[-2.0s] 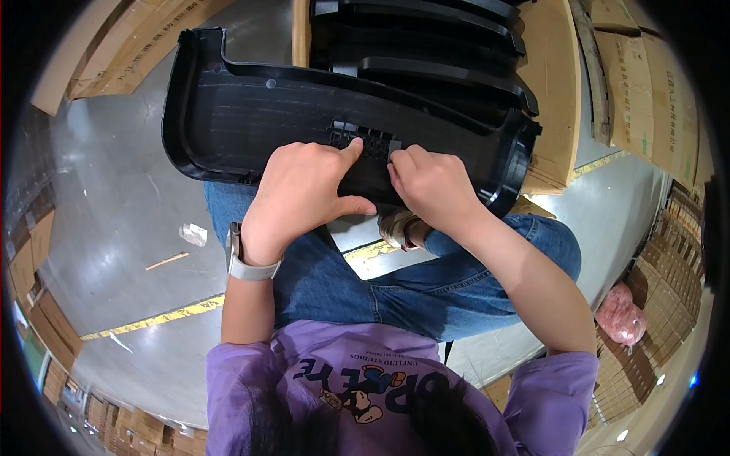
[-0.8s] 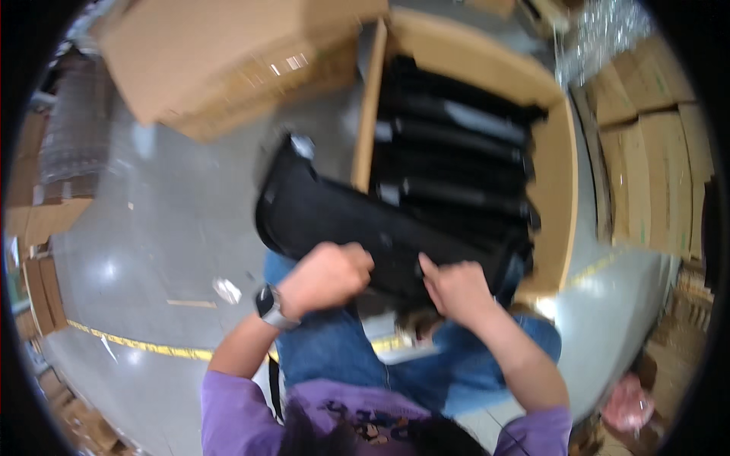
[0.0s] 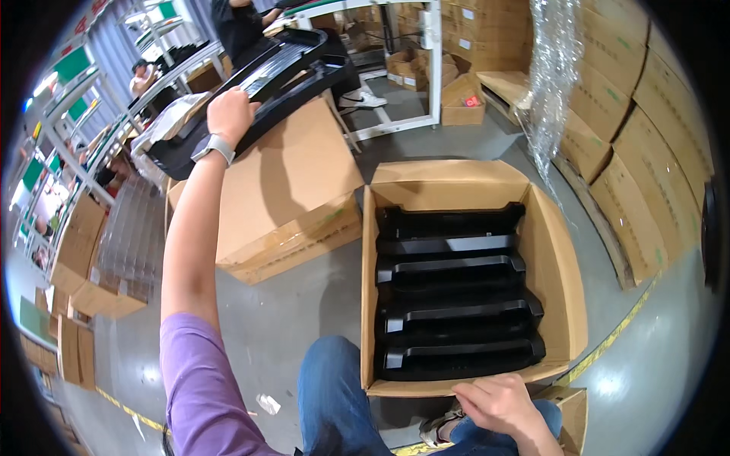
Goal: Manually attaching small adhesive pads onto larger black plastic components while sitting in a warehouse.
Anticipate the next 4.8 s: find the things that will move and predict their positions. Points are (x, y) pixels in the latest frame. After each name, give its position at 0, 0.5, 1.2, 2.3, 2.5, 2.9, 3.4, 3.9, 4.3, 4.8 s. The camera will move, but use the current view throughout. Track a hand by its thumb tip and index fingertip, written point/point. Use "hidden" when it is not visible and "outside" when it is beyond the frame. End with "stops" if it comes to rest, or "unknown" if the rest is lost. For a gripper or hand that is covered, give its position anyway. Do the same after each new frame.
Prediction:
black plastic panel: (258, 93) (277, 98) hidden hidden hidden hidden (239, 126) (239, 126) (239, 126) hidden
black plastic panel: (456, 317) (456, 317) (459, 309) (425, 365) (420, 363) (424, 384) stops
small dark adhesive pad: hidden hidden hidden hidden hidden (518, 445) (567, 396) (438, 361) (418, 373) (414, 373)
left hand: (258, 107)/(243, 107) (261, 101)/(243, 101) (461, 314)/(460, 304) (414, 350)/(399, 339) (412, 352)/(398, 343) (411, 369)/(405, 356) (462, 372)/(460, 371) (433, 377)/(431, 379) (411, 360)/(415, 368) (407, 361)/(410, 371)
right hand: (465, 398)/(463, 391) (467, 422)/(460, 410) outside/(536, 449) (511, 447)/(515, 451) (510, 446)/(511, 451) (513, 447)/(513, 450) (567, 398)/(571, 393) (448, 387)/(444, 366) (432, 384)/(427, 371) (453, 365)/(442, 379)

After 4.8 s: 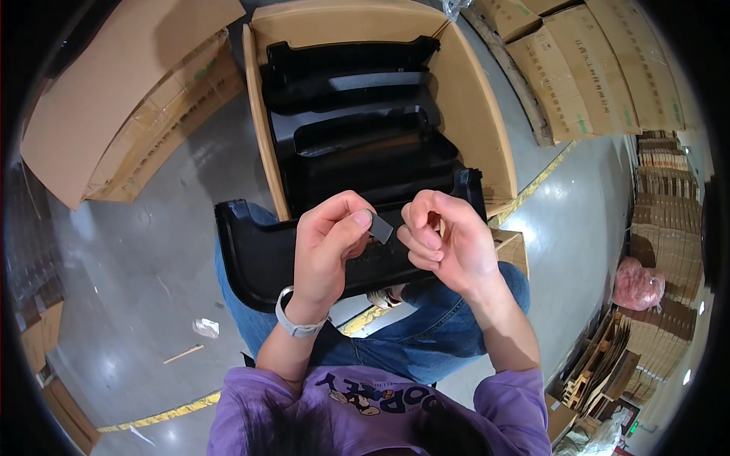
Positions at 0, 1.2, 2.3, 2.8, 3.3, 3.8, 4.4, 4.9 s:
small dark adhesive pad: (380, 229) (400, 198) (384, 207) (380, 204) (383, 200) (382, 213) (409, 184) (401, 227)
left hand: (366, 213)/(371, 227) (390, 223)/(388, 211) (379, 214)/(376, 204) (377, 211)/(373, 199) (380, 213)/(377, 199) (376, 224)/(373, 220) (347, 222)/(345, 230) (388, 223)/(385, 224)
right hand: (438, 206)/(424, 229) (405, 227)/(400, 200) (393, 222)/(387, 191) (391, 221)/(383, 190) (396, 215)/(389, 187) (389, 226)/(386, 206) (420, 199)/(426, 188) (406, 242)/(402, 230)

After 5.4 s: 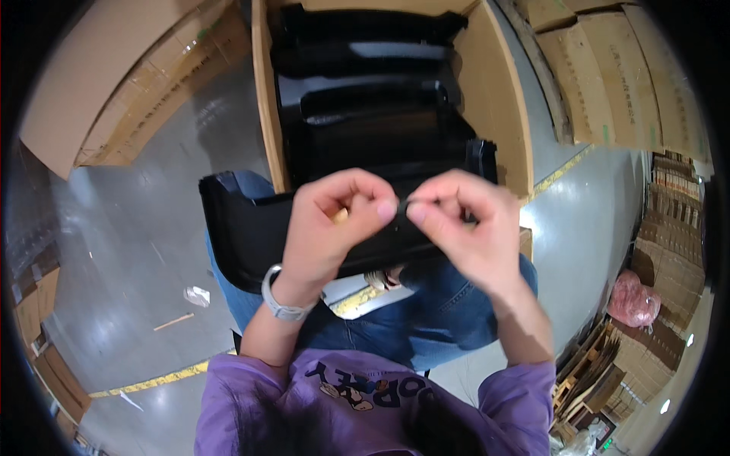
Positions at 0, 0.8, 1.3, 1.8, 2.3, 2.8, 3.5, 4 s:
small dark adhesive pad: (403, 209) (397, 225) (396, 229) (397, 213) (402, 235) hidden hidden hidden
left hand: (386, 205)/(387, 201) (317, 204)/(307, 205) (322, 207)/(312, 207) (329, 249)/(307, 241) (335, 295)/(316, 286) unknown
right hand: (418, 207)/(422, 197) (402, 219)/(403, 219) (398, 221)/(404, 222) (400, 220)/(426, 213) (526, 181)/(535, 198) (438, 252)/(455, 256) (433, 274)/(452, 273) (476, 250)/(479, 259)

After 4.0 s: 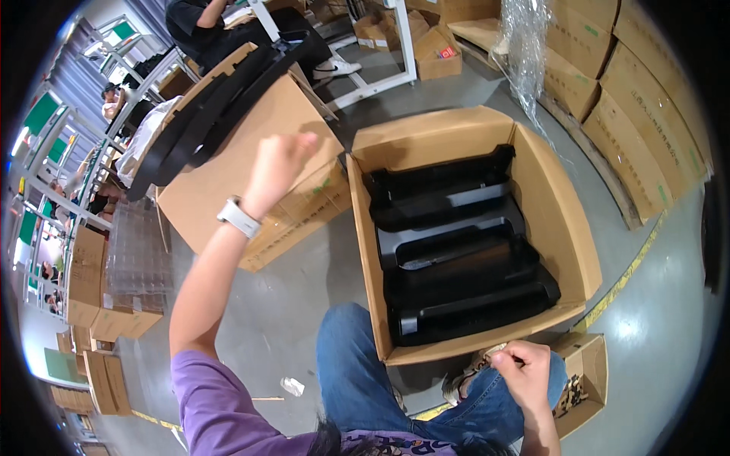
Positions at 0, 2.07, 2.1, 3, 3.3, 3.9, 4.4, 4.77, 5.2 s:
black plastic panel: (465, 285) (408, 322) (407, 320) (425, 290) stops
small dark adhesive pad: hidden (473, 318) (466, 320) (424, 339) (425, 342) (428, 340) (427, 338) (427, 329) (423, 324)
left hand: (314, 136)/(311, 145) (411, 367)/(406, 356) (419, 360)/(417, 353) (422, 341)/(422, 334) (420, 343)/(423, 335) (420, 339)/(426, 331) (420, 338)/(422, 333) (422, 335)/(422, 329) (418, 330)/(419, 325)
right hand: (491, 354)/(499, 362) (477, 326)/(476, 313) (468, 327)/(469, 313) (427, 347)/(427, 337) (428, 348)/(429, 341) (430, 344)/(429, 338) (427, 344)/(426, 337) (431, 333)/(427, 326) (432, 329)/(426, 322)

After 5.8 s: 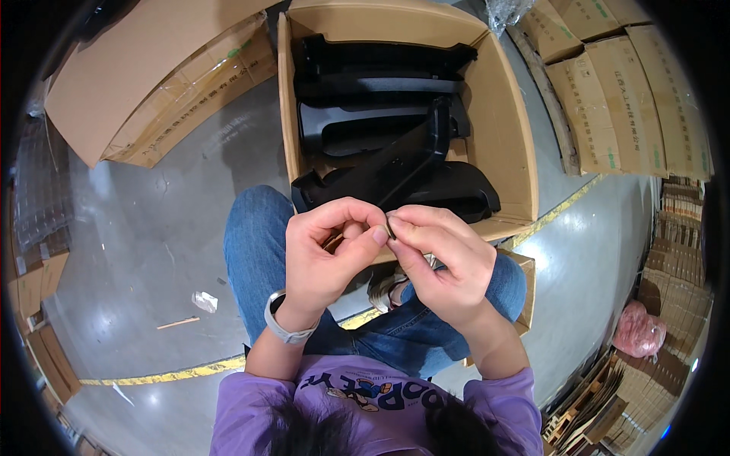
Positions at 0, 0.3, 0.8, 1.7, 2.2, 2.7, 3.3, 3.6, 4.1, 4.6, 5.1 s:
black plastic panel: (382, 174) (382, 174) (382, 174) (382, 174) (382, 174) (380, 181) (397, 163) (367, 238) (376, 244) stops
small dark adhesive pad: (390, 228) (388, 217) (384, 227) (385, 190) (386, 223) (417, 224) (446, 224) (459, 225) (404, 245) stops
left hand: (382, 228)/(383, 226) (380, 223)/(382, 219) (376, 229)/(373, 227) (370, 189)/(371, 215) (382, 225)/(377, 234) (388, 148)/(379, 149) (392, 134)/(360, 133) (375, 207)/(344, 198) (384, 210)/(351, 203) stops
right hand: (395, 236)/(400, 226) (398, 230)/(400, 216) (386, 243)/(389, 222) (408, 209)/(412, 201) (398, 229)/(403, 219) (563, 331)/(446, 313) (518, 336)/(483, 285) (471, 219)/(464, 226) (408, 243)/(409, 248) stops

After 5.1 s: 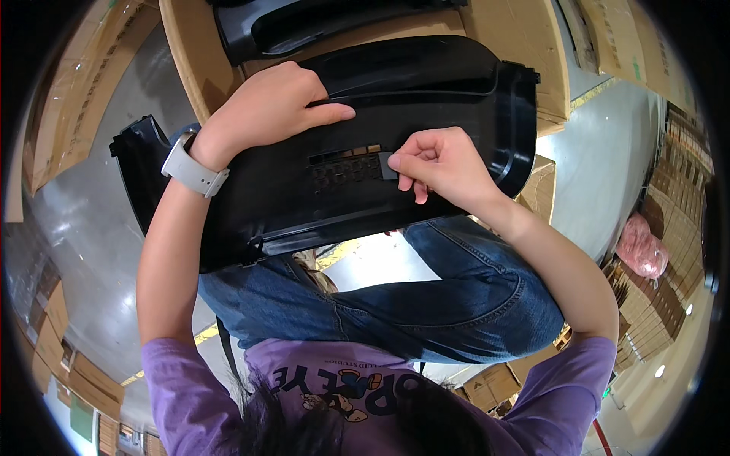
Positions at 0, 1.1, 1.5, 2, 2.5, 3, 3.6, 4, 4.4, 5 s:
black plastic panel: (344, 171) (342, 154) (346, 178) hidden hidden hidden hidden hidden hidden hidden
black plastic panel: (388, 63) (388, 63) (388, 63) (388, 63) (388, 63) (388, 63) (401, 76) outside outside (325, 127)
small dark adhesive pad: (388, 165) (396, 145) (392, 173) hidden hidden hidden hidden hidden hidden hidden
left hand: (351, 113)/(296, 111) (351, 115)/(307, 96) (307, 259)/(295, 248) unknown
right hand: (393, 161)/(397, 171) (402, 161)/(417, 152) unknown

